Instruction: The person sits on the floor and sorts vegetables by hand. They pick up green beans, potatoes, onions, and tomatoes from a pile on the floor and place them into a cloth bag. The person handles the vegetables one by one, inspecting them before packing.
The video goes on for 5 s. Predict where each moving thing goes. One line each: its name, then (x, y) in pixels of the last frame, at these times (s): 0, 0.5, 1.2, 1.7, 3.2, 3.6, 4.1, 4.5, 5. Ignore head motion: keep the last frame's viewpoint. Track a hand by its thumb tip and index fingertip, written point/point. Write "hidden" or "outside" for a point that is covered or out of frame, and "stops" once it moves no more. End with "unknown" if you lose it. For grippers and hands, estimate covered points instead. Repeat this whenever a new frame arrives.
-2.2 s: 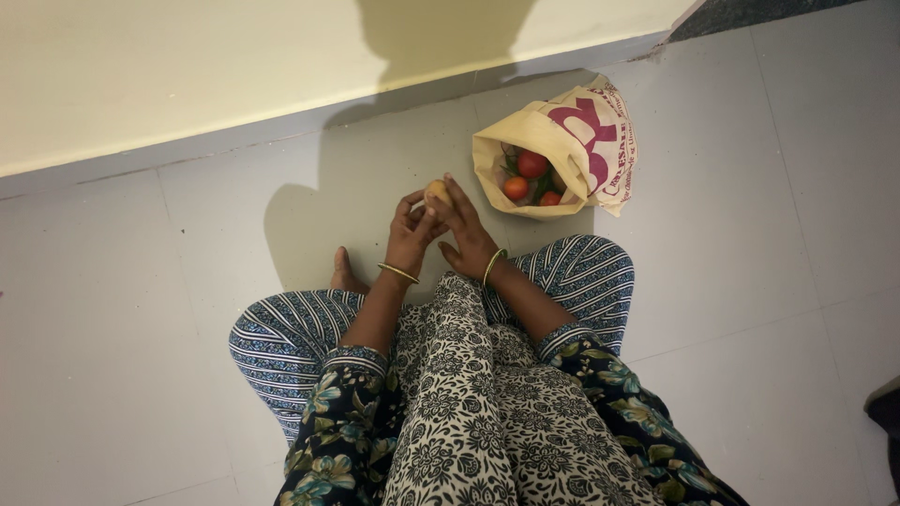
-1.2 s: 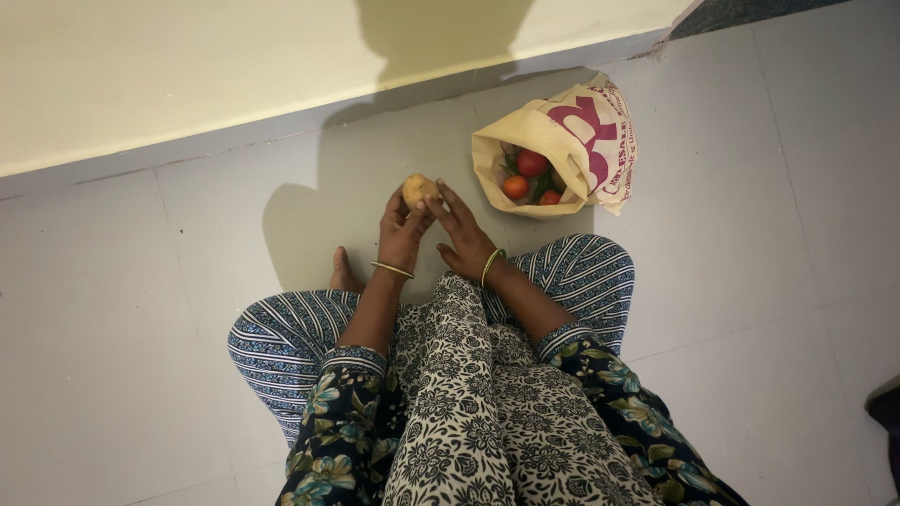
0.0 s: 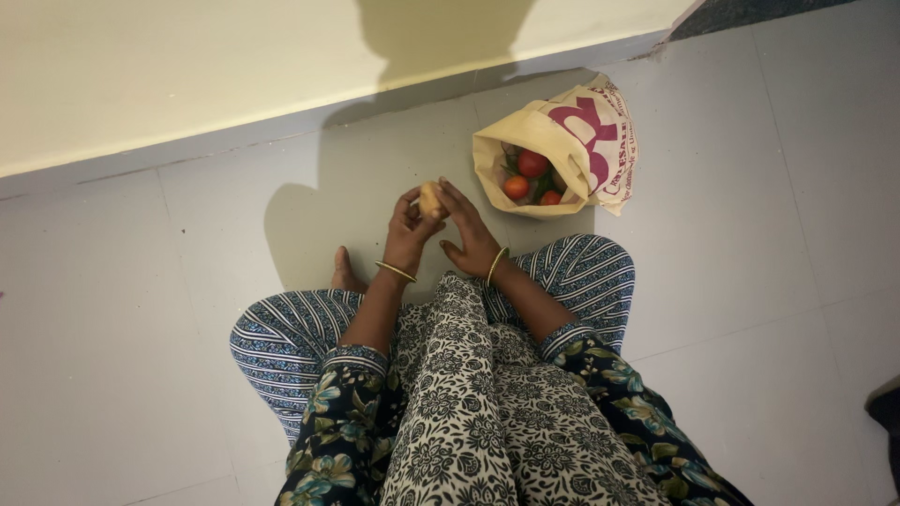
light brown potato: (433, 200) (442, 202) (449, 208) (425, 196) (423, 199) (412, 199) (410, 199) (401, 194) (369, 196)
orange-red tomato: (516, 186) (516, 186) (516, 186) (516, 186) (516, 186) (516, 186) (501, 185) (490, 185) (475, 185)
left hand: (437, 212)/(426, 189) (443, 218)/(437, 191) (448, 223)/(443, 192) (431, 213)/(417, 180) (425, 204)/(414, 186) (416, 203)/(400, 189) (417, 205)/(399, 189) (408, 198)/(387, 186) (373, 198)/(350, 192)
right hand: (442, 244)/(438, 189) (438, 243)/(449, 181) (440, 233)/(455, 176) (439, 246)/(428, 197) (433, 242)/(443, 187) (480, 213)/(471, 187) (512, 198)/(499, 176) (506, 194)/(495, 168) (483, 188)/(480, 166)

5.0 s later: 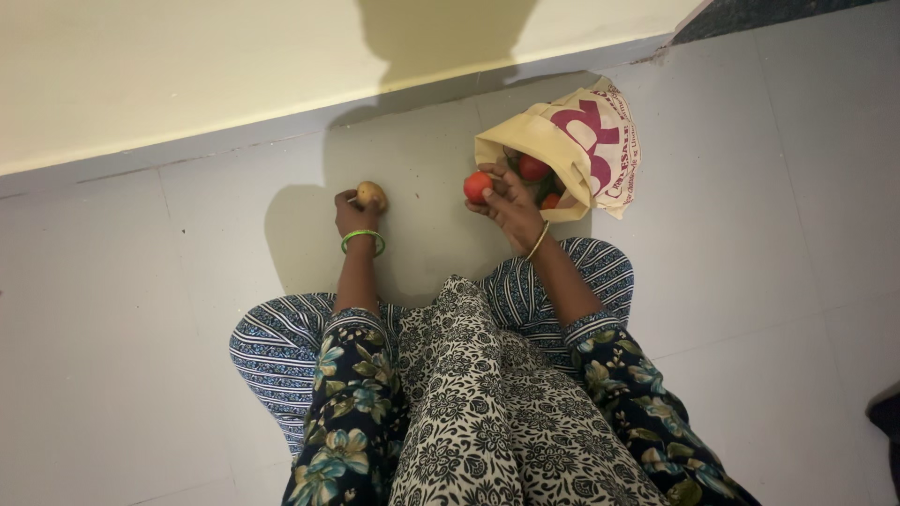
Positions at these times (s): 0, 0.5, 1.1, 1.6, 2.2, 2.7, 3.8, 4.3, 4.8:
orange-red tomato: (478, 187) (479, 183) (445, 206) (455, 211) (445, 208) (438, 194) (431, 197) (457, 212) (429, 194)
left hand: (375, 199)/(353, 193) (394, 193)/(376, 176) (455, 220)/(443, 193) (457, 225)/(450, 194) (453, 222)/(446, 194) (439, 211)/(427, 183) (432, 208)/(421, 188) (453, 224)/(447, 201) (430, 207)/(420, 186)
right hand: (486, 190)/(483, 168) (483, 201)/(482, 165) (456, 247)/(446, 192) (447, 242)/(456, 185) (448, 242)/(443, 190) (446, 239)/(452, 181) (444, 243)/(446, 185) (444, 235)/(453, 184) (445, 242)/(448, 185)

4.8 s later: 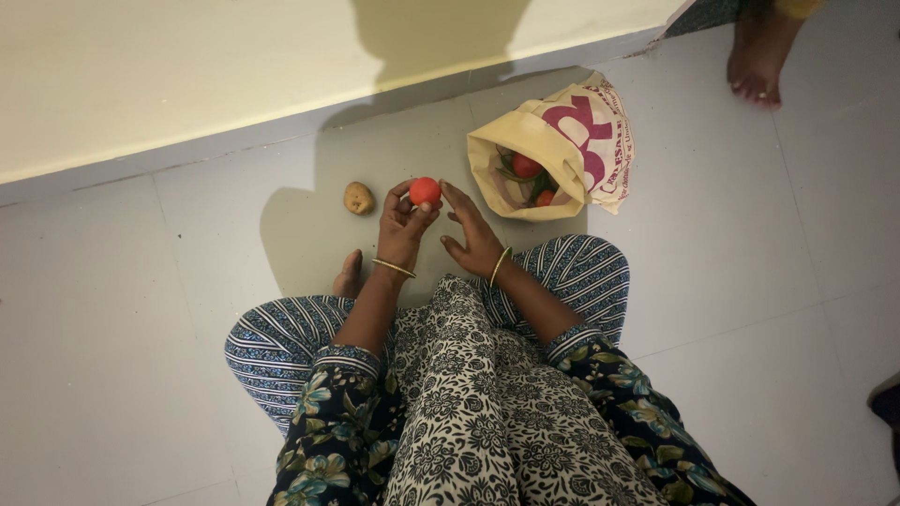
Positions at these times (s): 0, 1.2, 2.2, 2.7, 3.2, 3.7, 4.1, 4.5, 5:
orange-red tomato: (425, 193) (436, 197) (429, 194) (440, 203) (430, 198) (442, 202) (435, 197) (451, 209) (426, 193)
left hand: (426, 205)/(415, 184) (438, 209)/(435, 188) (432, 208)/(428, 184) (440, 213)/(432, 191) (438, 212)/(428, 181) (443, 215)/(434, 189) (437, 211)/(429, 181) (448, 220)/(443, 191) (421, 205)/(416, 180)

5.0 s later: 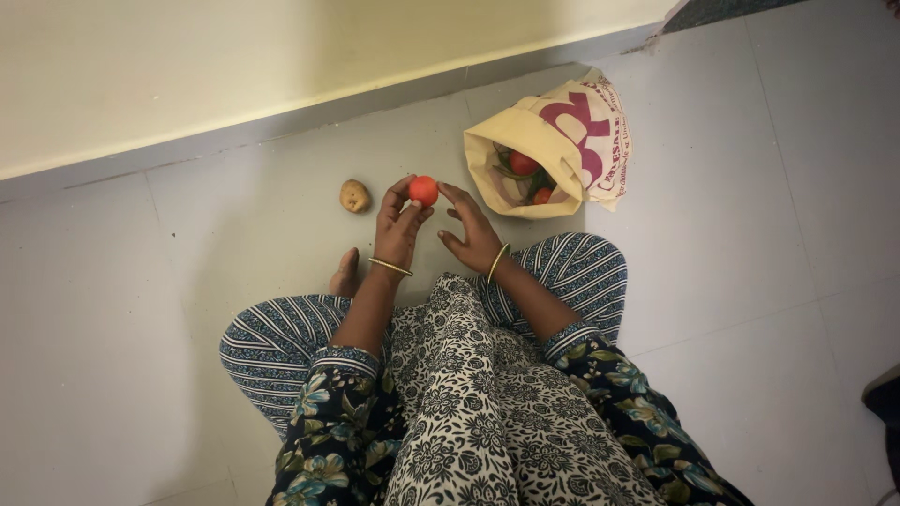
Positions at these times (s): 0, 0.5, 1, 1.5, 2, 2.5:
orange-red tomato: (423, 191) (444, 209) (423, 195) (444, 208) (435, 201) (441, 205)
left hand: (418, 203)/(413, 179) (445, 219)/(437, 187) (425, 207)/(416, 186) (440, 221)/(422, 185) (432, 213)/(426, 187) (432, 215)/(418, 185)

